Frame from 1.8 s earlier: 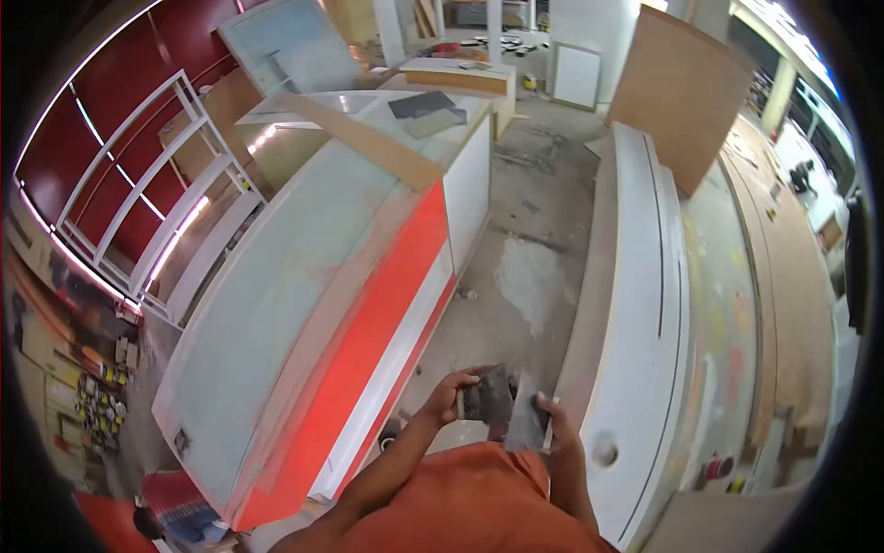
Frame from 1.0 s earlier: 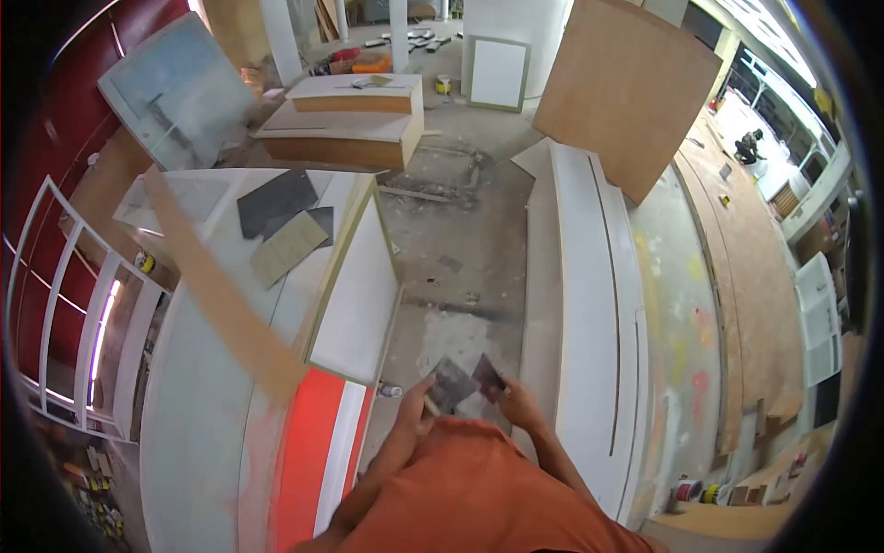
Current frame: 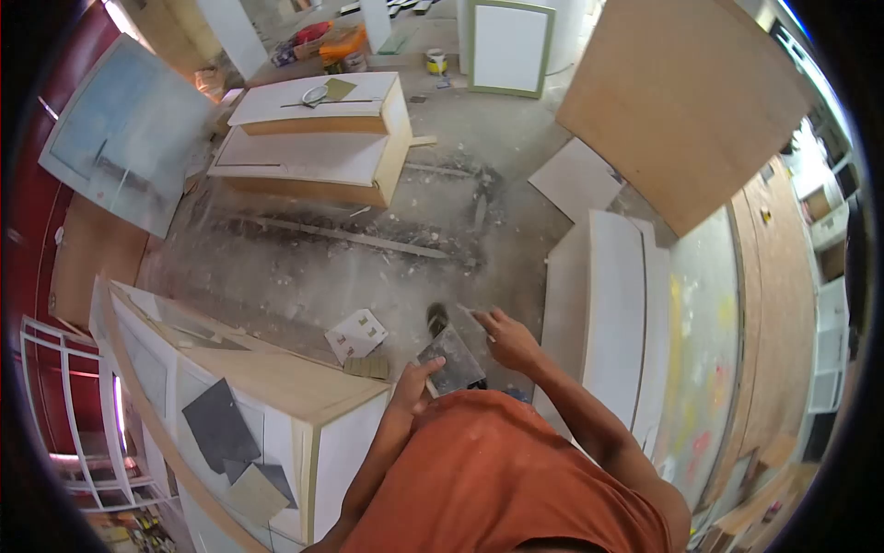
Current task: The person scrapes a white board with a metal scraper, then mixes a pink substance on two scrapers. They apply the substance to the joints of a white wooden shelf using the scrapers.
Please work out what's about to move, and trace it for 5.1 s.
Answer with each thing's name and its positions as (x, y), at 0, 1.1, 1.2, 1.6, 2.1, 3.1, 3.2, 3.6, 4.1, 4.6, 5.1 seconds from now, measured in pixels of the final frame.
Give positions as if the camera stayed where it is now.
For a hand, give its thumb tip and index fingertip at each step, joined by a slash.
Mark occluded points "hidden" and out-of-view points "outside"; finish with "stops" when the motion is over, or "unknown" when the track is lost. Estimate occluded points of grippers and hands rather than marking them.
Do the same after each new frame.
wide metal scraper: (450, 362) (550, 76) (552, 83) (546, 122) (549, 150) (568, 195) stops
narrow metal scraper: (472, 317) (581, 143) (580, 150) (572, 171) (573, 167) (567, 191) (565, 190) (571, 193) (576, 195) (573, 194) (569, 189)
left hand: (439, 358)/(444, 344) (546, 70)/(546, 75) (548, 78)/(545, 83) (545, 110)/(541, 114) (548, 145)/(545, 147) (559, 192)/(568, 195) (556, 189)/(564, 192) (552, 192)/(562, 194) stops
right hand: (491, 339)/(478, 313) (587, 90)/(588, 102) (591, 98)/(594, 107) (590, 131)/(588, 139) (541, 178)/(535, 180) (556, 195)/(560, 200) (553, 193)/(556, 197) (562, 197)/(565, 202) (567, 199)/(570, 204) (565, 200)/(569, 203) (561, 194)/(564, 200)

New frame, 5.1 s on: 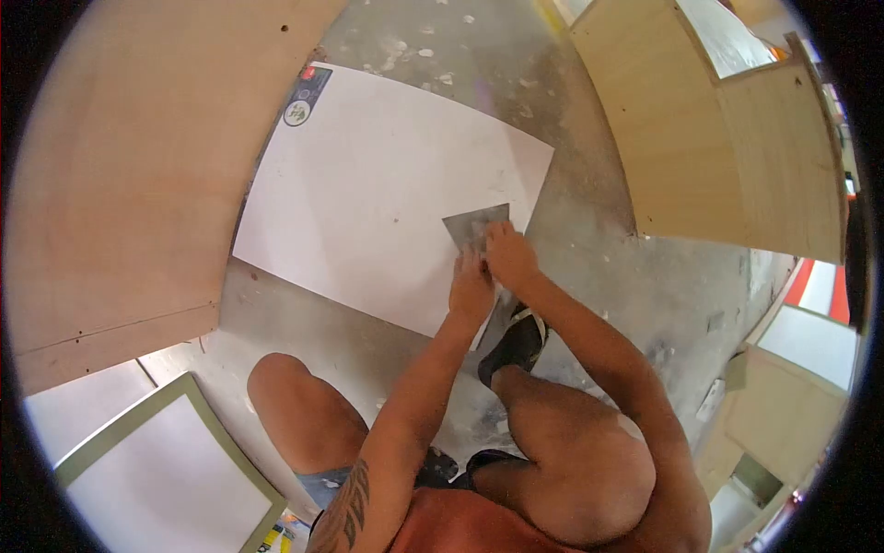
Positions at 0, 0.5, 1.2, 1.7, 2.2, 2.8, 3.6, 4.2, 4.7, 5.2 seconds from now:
narrow metal scraper: (482, 234) (478, 227) (487, 216) (488, 220) (488, 225) (496, 198) (478, 250) (475, 257) (467, 239) (455, 230)
left hand: (493, 275)/(482, 245) (494, 277)/(485, 244) (494, 275)/(485, 243) (491, 271)/(484, 242) (492, 268)/(483, 240) (495, 280)/(486, 247) (490, 288)/(478, 259) (494, 289)/(480, 262) stops
right hand: (489, 246)/(496, 233) (488, 234)/(494, 221) (495, 227)/(502, 216) (499, 229)/(505, 217) (498, 228)/(505, 216) (508, 220)/(507, 204) (496, 256)/(493, 243) (486, 263)/(483, 247) (476, 255)/(475, 235) (466, 243)/(466, 230)

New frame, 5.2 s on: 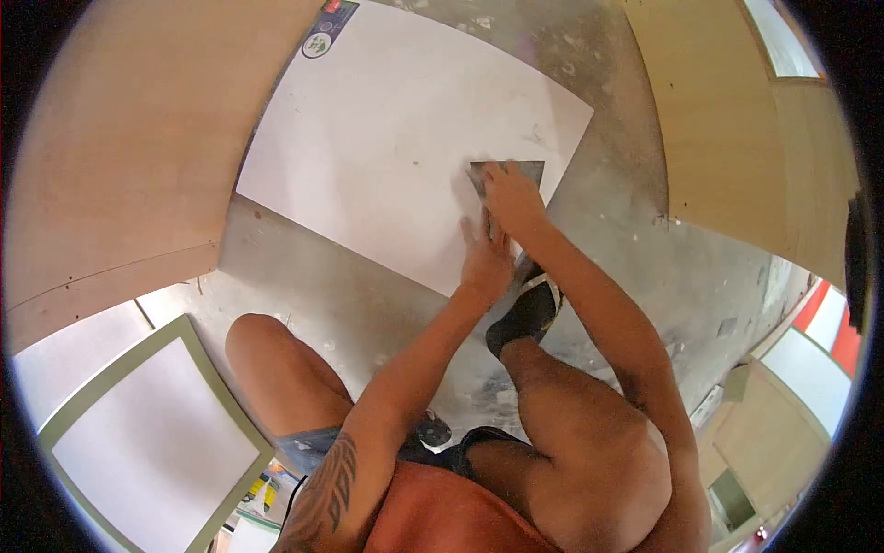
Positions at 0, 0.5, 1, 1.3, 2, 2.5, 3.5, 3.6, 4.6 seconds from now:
wide metal scraper: (503, 178) (507, 179) (498, 181) (506, 177) (505, 167) (492, 197) (506, 174) stops
narrow metal scraper: (481, 178) (486, 185) (519, 165) (507, 195) (601, 241) (569, 206) (519, 192) (522, 202) (529, 186)
left hand: (515, 255)/(507, 218) (513, 258)/(504, 218) (517, 254)/(505, 214) (511, 256)/(503, 217) (518, 203)/(525, 177) (466, 208)/(463, 203) (527, 239)/(524, 214) (526, 238)/(522, 216) (534, 229)/(530, 202)
right hand: (490, 195)/(492, 181) (490, 196)/(495, 186) (523, 178)/(531, 173) (514, 203)/(520, 192) (592, 237)/(595, 226) (571, 226)/(580, 208) (531, 207)/(530, 186) (533, 218)/(534, 197) (547, 203)/(544, 187)

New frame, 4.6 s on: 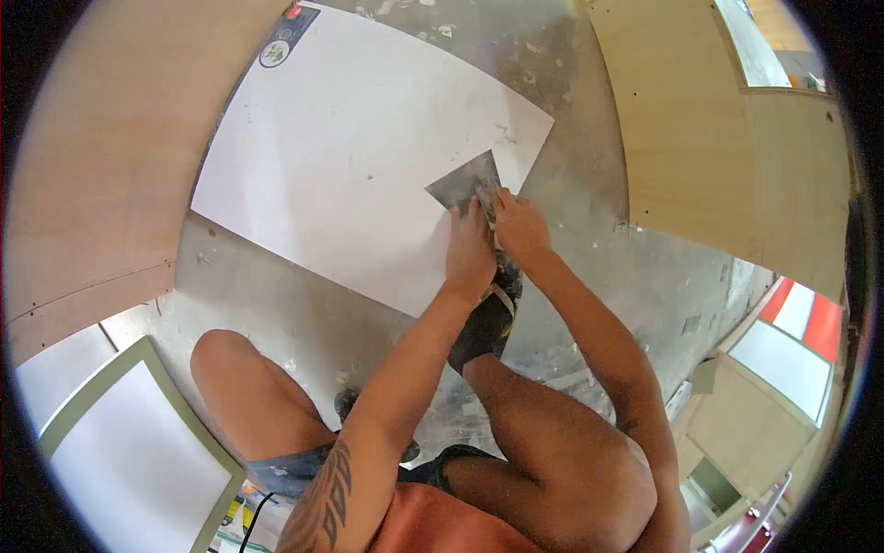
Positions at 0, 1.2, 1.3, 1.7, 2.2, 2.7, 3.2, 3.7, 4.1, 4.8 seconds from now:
narrow metal scraper: (486, 199) (485, 182) (485, 206) (482, 183) (473, 173) (474, 186) (474, 164) (471, 183) (472, 172) (473, 161)
left hand: (491, 243)/(487, 216) (491, 237)/(490, 206) (487, 240)/(486, 210) (488, 241)/(487, 209) (481, 244)/(485, 211) (473, 232)/(478, 202) (480, 238)/(486, 207) (479, 235)/(481, 197) (481, 240)/(483, 204) (482, 239)/(486, 204)
right hand: (504, 217)/(502, 200) (498, 201)/(500, 181) (497, 223)/(498, 207) (490, 201)/(495, 184) (478, 188)/(487, 171) (478, 195)/(486, 184) (478, 181)/(487, 173) (471, 196)/(484, 187) (478, 181)/(485, 176) (483, 181)/(489, 173)

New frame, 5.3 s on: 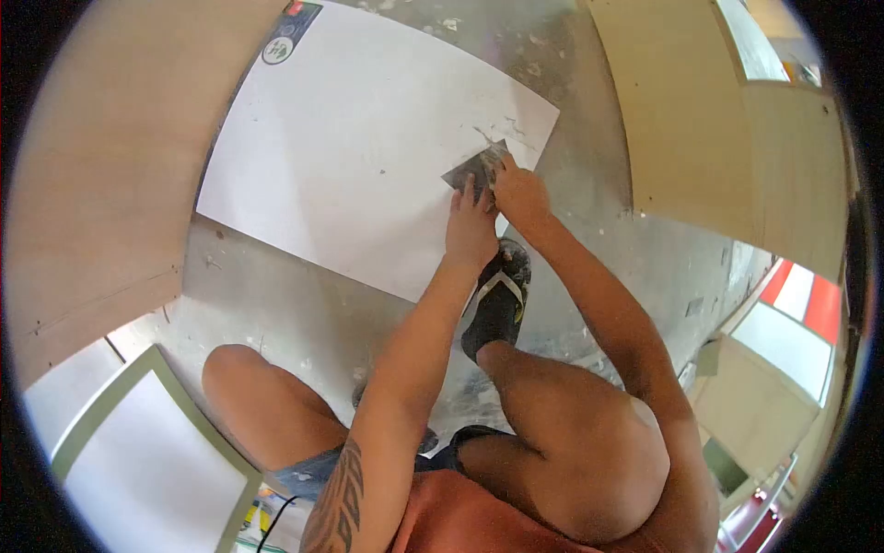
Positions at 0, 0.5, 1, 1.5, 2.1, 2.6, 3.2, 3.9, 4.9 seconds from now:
narrow metal scraper: (492, 169) (497, 143) (503, 150) (506, 154) (501, 199) (470, 170) (454, 190) (440, 179) (430, 136)
left hand: (492, 219)/(498, 187) (502, 223)/(507, 193) (494, 223)/(502, 190) (496, 230)/(502, 191) (459, 231)/(466, 211) (481, 246)/(472, 207) (476, 250)/(465, 208) (465, 245)/(454, 203) (475, 244)/(462, 192)
right hand: (497, 173)/(503, 157) (502, 169)/(511, 158) (505, 165)/(508, 149) (515, 167)/(518, 158) (515, 216)/(518, 201) (484, 187)/(482, 173) (461, 197)/(463, 185) (447, 199)/(456, 185) (433, 149)/(444, 139)

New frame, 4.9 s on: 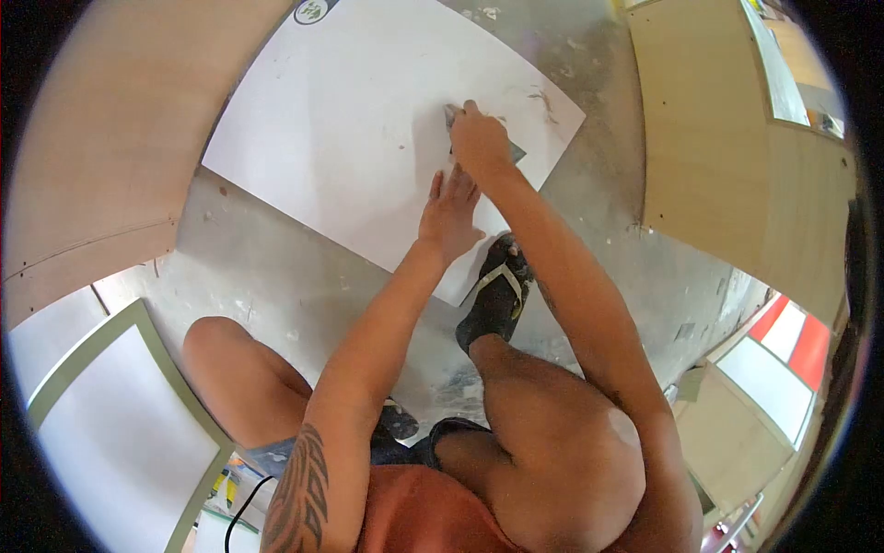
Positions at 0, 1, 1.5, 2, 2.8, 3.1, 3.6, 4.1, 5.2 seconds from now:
narrow metal scraper: (453, 119) (459, 125) (458, 118) (463, 105) (455, 122) (450, 121) (463, 89) (480, 137) (483, 117)
left hand: (483, 233)/(477, 179) (479, 229)/(477, 178) (480, 221)/(480, 169) (484, 221)/(484, 171) (486, 220)/(484, 173) (487, 219)/(487, 171) (490, 224)/(493, 174) (493, 215)/(491, 169) (491, 223)/(490, 174)
right hand: (455, 132)/(467, 124) (459, 140)/(466, 132) (463, 129)/(469, 124) (471, 123)/(478, 119) (460, 128)/(465, 116) (454, 131)/(463, 125) (466, 101)/(475, 96) (486, 148)/(495, 149) (489, 131)/(494, 121)

